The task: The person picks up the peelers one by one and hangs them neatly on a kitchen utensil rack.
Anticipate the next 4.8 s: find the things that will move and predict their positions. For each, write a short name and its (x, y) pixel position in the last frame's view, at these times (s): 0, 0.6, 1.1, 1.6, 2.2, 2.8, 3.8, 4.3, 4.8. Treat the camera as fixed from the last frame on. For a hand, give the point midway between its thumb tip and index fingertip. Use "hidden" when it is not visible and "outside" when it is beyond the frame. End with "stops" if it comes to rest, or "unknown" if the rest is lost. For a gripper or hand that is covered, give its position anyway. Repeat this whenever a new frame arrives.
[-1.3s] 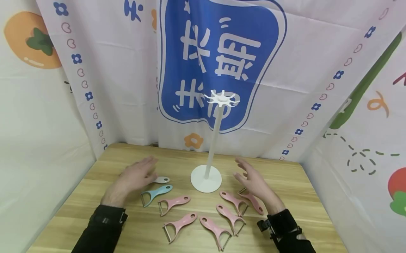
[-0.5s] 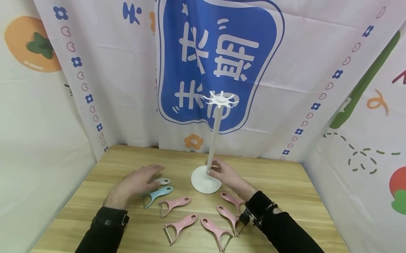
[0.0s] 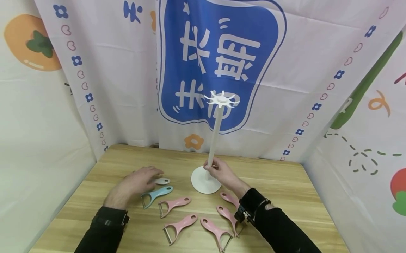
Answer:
white peeler: (160, 182) (156, 184) (155, 180) (157, 169) (158, 164) (160, 164) (168, 148) (173, 137) (177, 125)
left hand: (154, 179) (151, 184) (150, 180) (152, 170) (153, 165) (156, 165) (164, 148) (168, 137) (172, 126)

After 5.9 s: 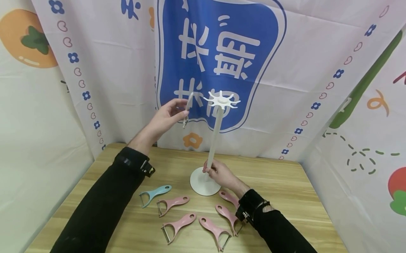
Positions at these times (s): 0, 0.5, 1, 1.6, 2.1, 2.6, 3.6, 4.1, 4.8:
white peeler: (188, 108) (195, 100) (201, 98) (203, 102) (205, 107) (206, 110) (207, 113) stops
left hand: (182, 108) (190, 102) (195, 99) (197, 103) (199, 107) (201, 109) (198, 116) (191, 125) (183, 142)

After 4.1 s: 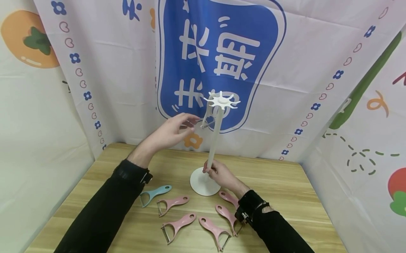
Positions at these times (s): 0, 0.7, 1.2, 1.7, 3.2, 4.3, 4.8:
light blue peeler: (155, 193) (155, 193) (155, 193) (155, 193) (160, 192) (160, 188) (160, 187)
left hand: (191, 125) (183, 142) (177, 153) (171, 163) (157, 191) (155, 188) (156, 186)

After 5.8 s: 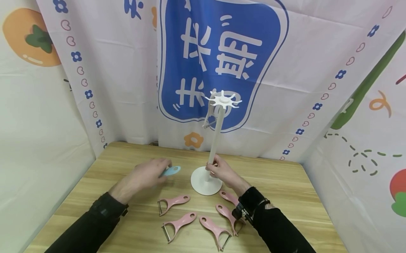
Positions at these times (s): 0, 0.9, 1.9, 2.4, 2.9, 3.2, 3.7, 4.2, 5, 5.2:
light blue peeler: (167, 173) (172, 151) (178, 136) (181, 126) (187, 117) (190, 113) (196, 106) (201, 105) (203, 108) (203, 108)
left hand: (164, 174) (168, 152) (173, 136) (177, 127) (182, 118) (185, 113) (191, 107) (197, 105) (198, 108) (198, 109)

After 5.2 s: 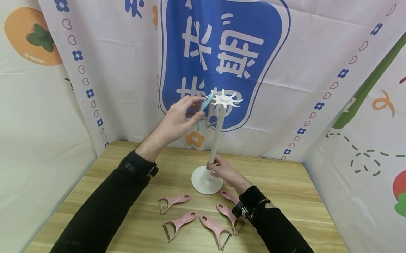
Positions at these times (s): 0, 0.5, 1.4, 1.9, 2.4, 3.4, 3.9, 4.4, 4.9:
left hand: (198, 108) (200, 110) (201, 112) (196, 115) (191, 129) (188, 158) (186, 170) (184, 183) (185, 191)

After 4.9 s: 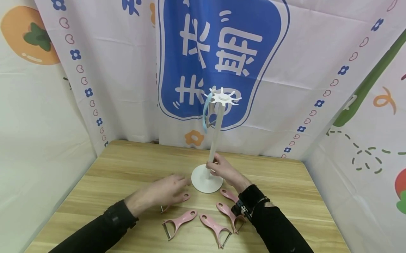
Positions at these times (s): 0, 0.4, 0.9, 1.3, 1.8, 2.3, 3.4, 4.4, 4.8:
pink peeler: (176, 200) (176, 200) (179, 199) (180, 197) (183, 188) (186, 178) (188, 153) (195, 136) (197, 129)
left hand: (185, 190) (179, 194) (175, 197) (177, 195) (184, 186) (183, 178) (186, 152) (191, 134) (194, 127)

